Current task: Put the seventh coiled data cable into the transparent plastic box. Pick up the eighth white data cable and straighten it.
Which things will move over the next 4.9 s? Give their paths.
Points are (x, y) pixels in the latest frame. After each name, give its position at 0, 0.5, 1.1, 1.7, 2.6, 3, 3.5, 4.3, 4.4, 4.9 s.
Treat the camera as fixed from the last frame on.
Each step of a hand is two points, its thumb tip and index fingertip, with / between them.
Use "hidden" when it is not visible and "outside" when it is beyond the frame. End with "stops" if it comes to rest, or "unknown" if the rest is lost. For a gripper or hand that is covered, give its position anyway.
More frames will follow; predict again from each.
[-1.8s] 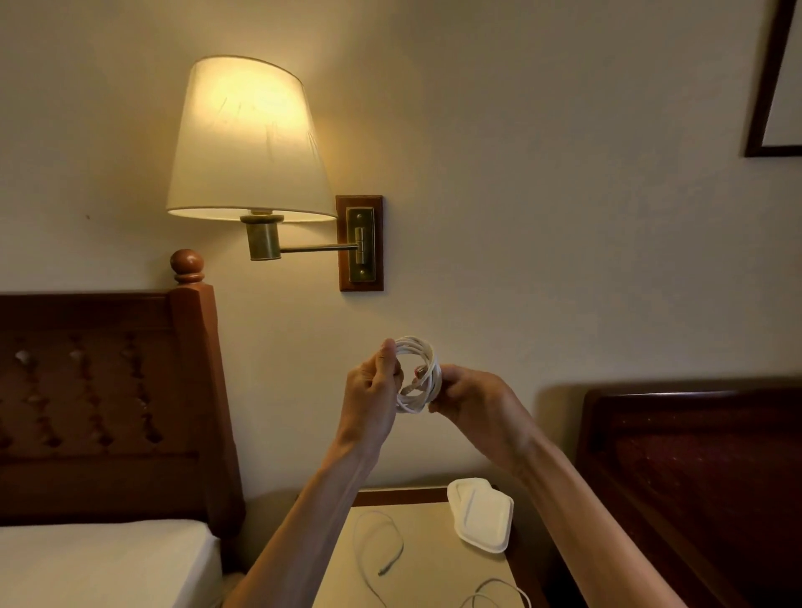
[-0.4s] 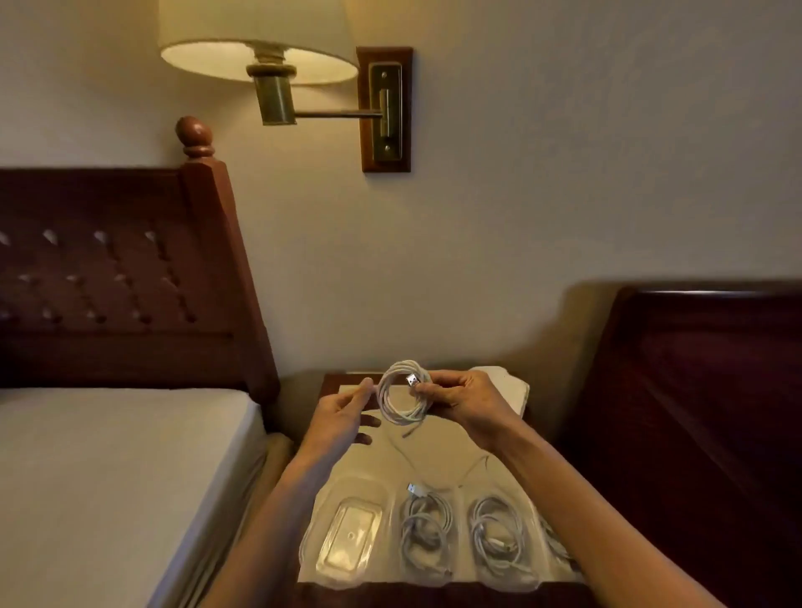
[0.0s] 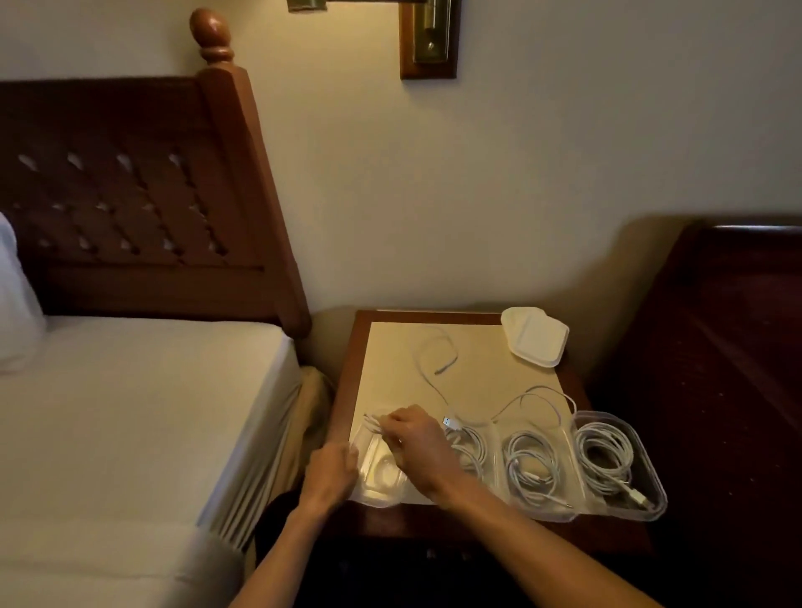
white data cable: (482, 420) (482, 420) (448, 402) (442, 336) (498, 100) (481, 184) (417, 88) (398, 171) (414, 167) (603, 56)
left hand: (353, 446)/(353, 470) (354, 444)/(359, 472) (356, 441)/(360, 469) (388, 351)/(394, 347) (410, 173)/(399, 141) (471, 160)/(478, 171) (393, 114)/(399, 118) (453, 90)/(447, 108) (453, 97)/(451, 119) (550, 118)/(537, 153)
right hand: (387, 440)/(380, 435) (380, 448)/(386, 440) (450, 398)/(455, 393) (442, 339)/(447, 349) (547, 111)/(565, 151) (496, 135)/(503, 163) (546, 139)/(544, 172) (558, 86)/(563, 109) (590, 38)/(600, 48) outside

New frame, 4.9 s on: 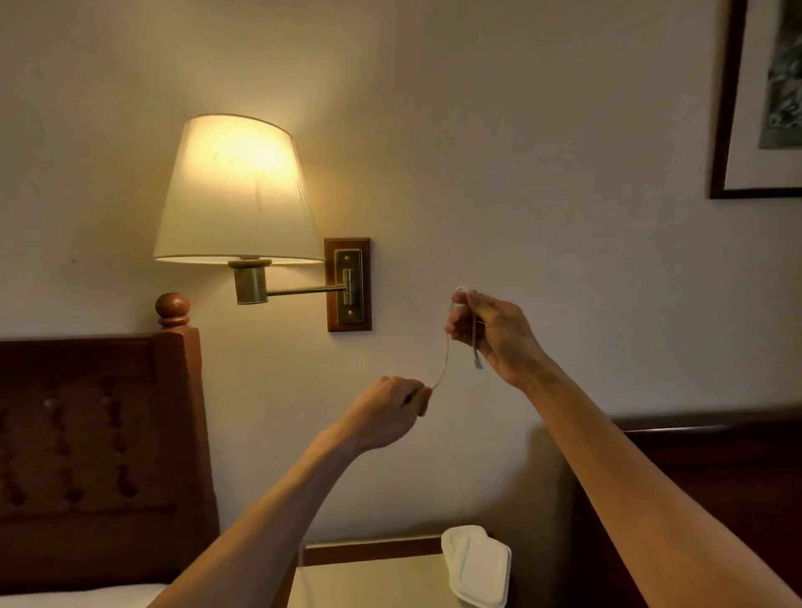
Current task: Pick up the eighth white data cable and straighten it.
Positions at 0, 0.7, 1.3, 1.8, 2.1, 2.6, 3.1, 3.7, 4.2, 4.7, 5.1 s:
white data cable: (441, 372) (436, 348) (416, 333) (446, 350) (425, 383) (420, 361) (437, 383) (420, 380) (450, 345) (437, 402) (419, 405)
left hand: (428, 388)/(422, 416) (433, 299)/(430, 317) (383, 373)/(390, 401) (451, 368)/(439, 381) (427, 343)/(408, 354) (376, 363)/(377, 393) (448, 436)/(419, 471) (394, 355)/(380, 383) (335, 384)/(339, 395) (437, 406)/(427, 435) (386, 410)/(400, 399)
right hand: (470, 292)/(449, 303) (453, 323)/(438, 334) (488, 289)/(499, 285) (440, 317)/(427, 345) (423, 343)/(412, 376) (437, 331)/(442, 339) (420, 336)/(411, 358) (432, 341)/(435, 360) (466, 315)/(474, 323) (416, 366)/(415, 397) (413, 380)/(412, 414)

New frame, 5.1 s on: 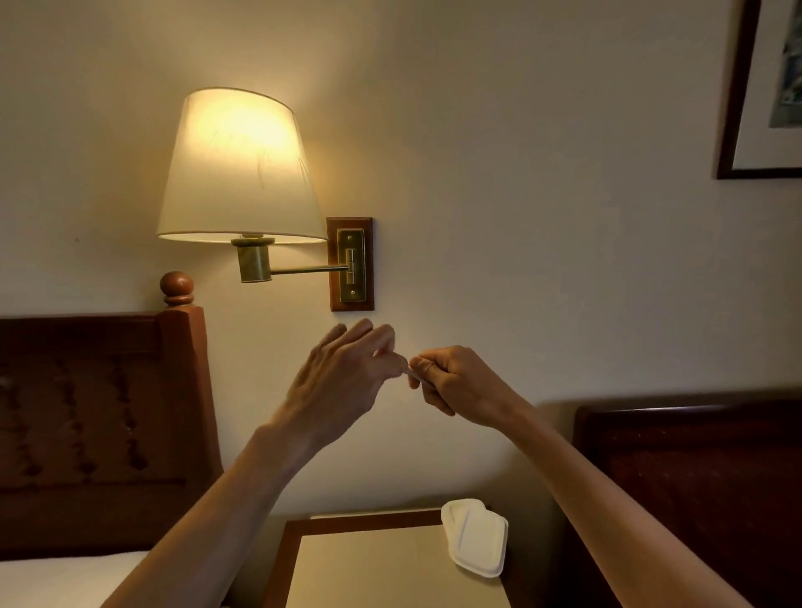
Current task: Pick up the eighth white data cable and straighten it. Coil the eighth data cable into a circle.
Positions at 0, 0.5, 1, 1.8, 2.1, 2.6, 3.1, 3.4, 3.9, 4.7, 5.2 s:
white data cable: (421, 379) (420, 385) (416, 386) (411, 385) (412, 373) (432, 385) (412, 369) (419, 376) (411, 365) (399, 375) (392, 362)
left hand: (388, 383)/(402, 373) (402, 363)/(410, 353) (403, 359)/(406, 375) (410, 365)/(418, 376) (411, 359)/(393, 344) (417, 368)/(399, 382) (390, 354)/(381, 361) (402, 368)/(390, 379) (396, 359)/(410, 365) (388, 344)/(393, 379) (373, 328)/(381, 370)
right hand: (415, 354)/(414, 387) (417, 342)/(417, 377) (422, 332)/(417, 368) (420, 334)/(413, 369) (431, 326)/(414, 358) (437, 328)/(435, 364) (415, 323)/(412, 349) (426, 325)/(416, 354) (413, 319)/(409, 346) (433, 361)/(431, 362) (407, 351)/(412, 346)

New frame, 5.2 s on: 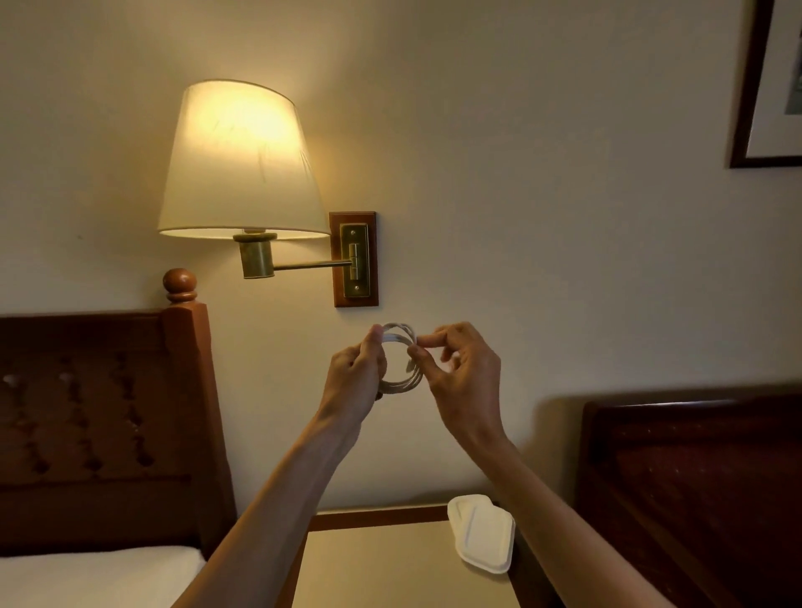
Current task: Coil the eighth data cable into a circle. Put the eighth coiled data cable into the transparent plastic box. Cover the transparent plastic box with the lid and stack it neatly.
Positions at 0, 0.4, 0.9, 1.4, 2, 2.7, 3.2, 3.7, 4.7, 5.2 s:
white data cable: (397, 359) (390, 358) (397, 375) (399, 392) (403, 423) outside outside outside outside hidden
white plastic lid: (487, 538) (487, 538) (487, 538) (487, 538) (487, 538) (487, 538) (487, 538) (489, 535) (442, 505) outside
left hand: (378, 324)/(386, 368) (372, 324)/(370, 364) (377, 337)/(373, 368) (387, 393)/(403, 388) (371, 432)/(375, 430) outside outside outside outside outside
right hand: (413, 347)/(418, 343) (414, 358)/(412, 346) (424, 397)/(414, 371) (429, 381)/(409, 387) (430, 416)/(407, 422) outside outside (444, 562)/(447, 547) (456, 519)/(451, 505) (337, 597)/(330, 587)

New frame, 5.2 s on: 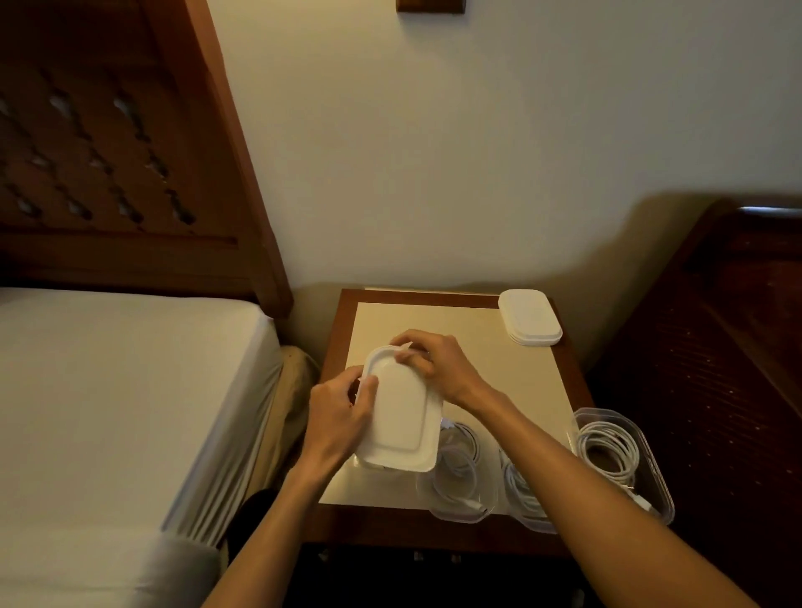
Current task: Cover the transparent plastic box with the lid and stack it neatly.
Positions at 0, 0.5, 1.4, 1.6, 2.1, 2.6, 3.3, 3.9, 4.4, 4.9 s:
transparent plastic box: (386, 464) (379, 442) (373, 422) (373, 424) (362, 412) (373, 412) (378, 394) stops
white plastic lid: (401, 409) (380, 422) (374, 402) (374, 403) (367, 390) (373, 390) (380, 376) stops
white plastic lid: (529, 315) (529, 315) (529, 315) (529, 315) (529, 315) (529, 315) (525, 306) (511, 285) (495, 362) (498, 457)
left hand: (377, 372)/(381, 376) (350, 395)/(350, 405) (354, 380)/(354, 359) (356, 381)/(356, 362) (352, 367)/(347, 346) (357, 360)/(346, 345) (415, 361)/(404, 333) (418, 358)/(403, 332) (446, 351)/(445, 340) (479, 405)/(474, 407)
right hand: (397, 354)/(390, 345) (412, 405)/(409, 380) (387, 393)/(397, 352) (387, 392)/(398, 352) (364, 370)/(387, 340) (382, 357)/(390, 329) (508, 327)/(547, 316) (496, 312)/(520, 304) (508, 389)/(493, 370) (492, 374)/(468, 364)

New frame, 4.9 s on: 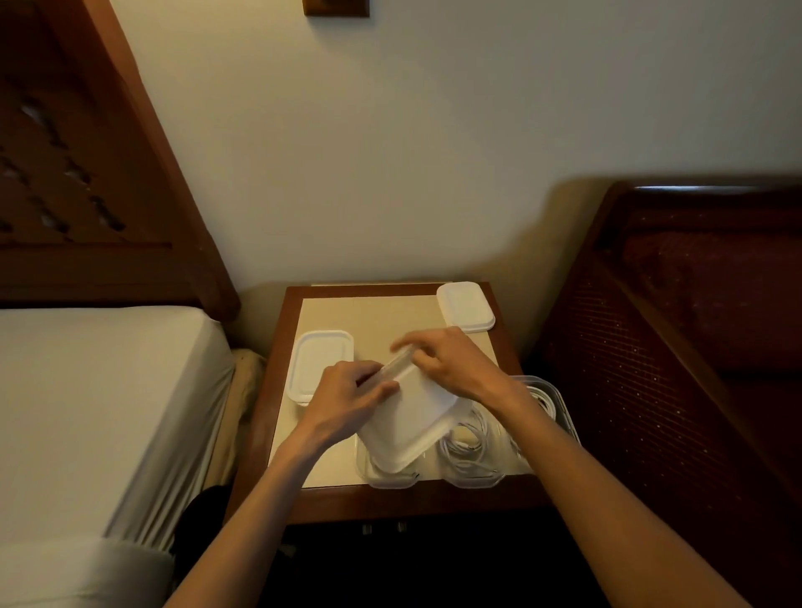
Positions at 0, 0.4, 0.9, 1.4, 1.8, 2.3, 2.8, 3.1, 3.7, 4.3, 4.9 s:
transparent plastic box: (390, 469) (390, 469) (390, 469) (385, 455) (388, 454) (377, 457) (379, 463) (376, 466) (378, 470) (365, 367) (328, 369)
white plastic lid: (406, 416) (397, 412) (387, 432) (383, 432) (387, 432) (375, 430) (375, 434) (370, 437) (373, 444) (358, 344) (321, 344)
left hand: (400, 377)/(397, 380) (376, 401)/(373, 413) (356, 417)/(357, 425) (355, 422)/(359, 407) (358, 417)/(359, 409) (360, 425)/(354, 390) (362, 438)/(361, 414) (351, 441)/(347, 407) (342, 435)/(343, 409) (290, 370)/(300, 387) (300, 372)/(311, 379)
right hand: (413, 349)/(392, 342) (425, 397)/(425, 380) (423, 434)/(427, 402) (417, 411)/(422, 388) (444, 406)/(448, 387) (393, 429)/(399, 386) (389, 431)/(393, 392) (382, 426)/(397, 384) (407, 424)/(416, 383) (384, 336)/(385, 326) (347, 335)/(351, 323)

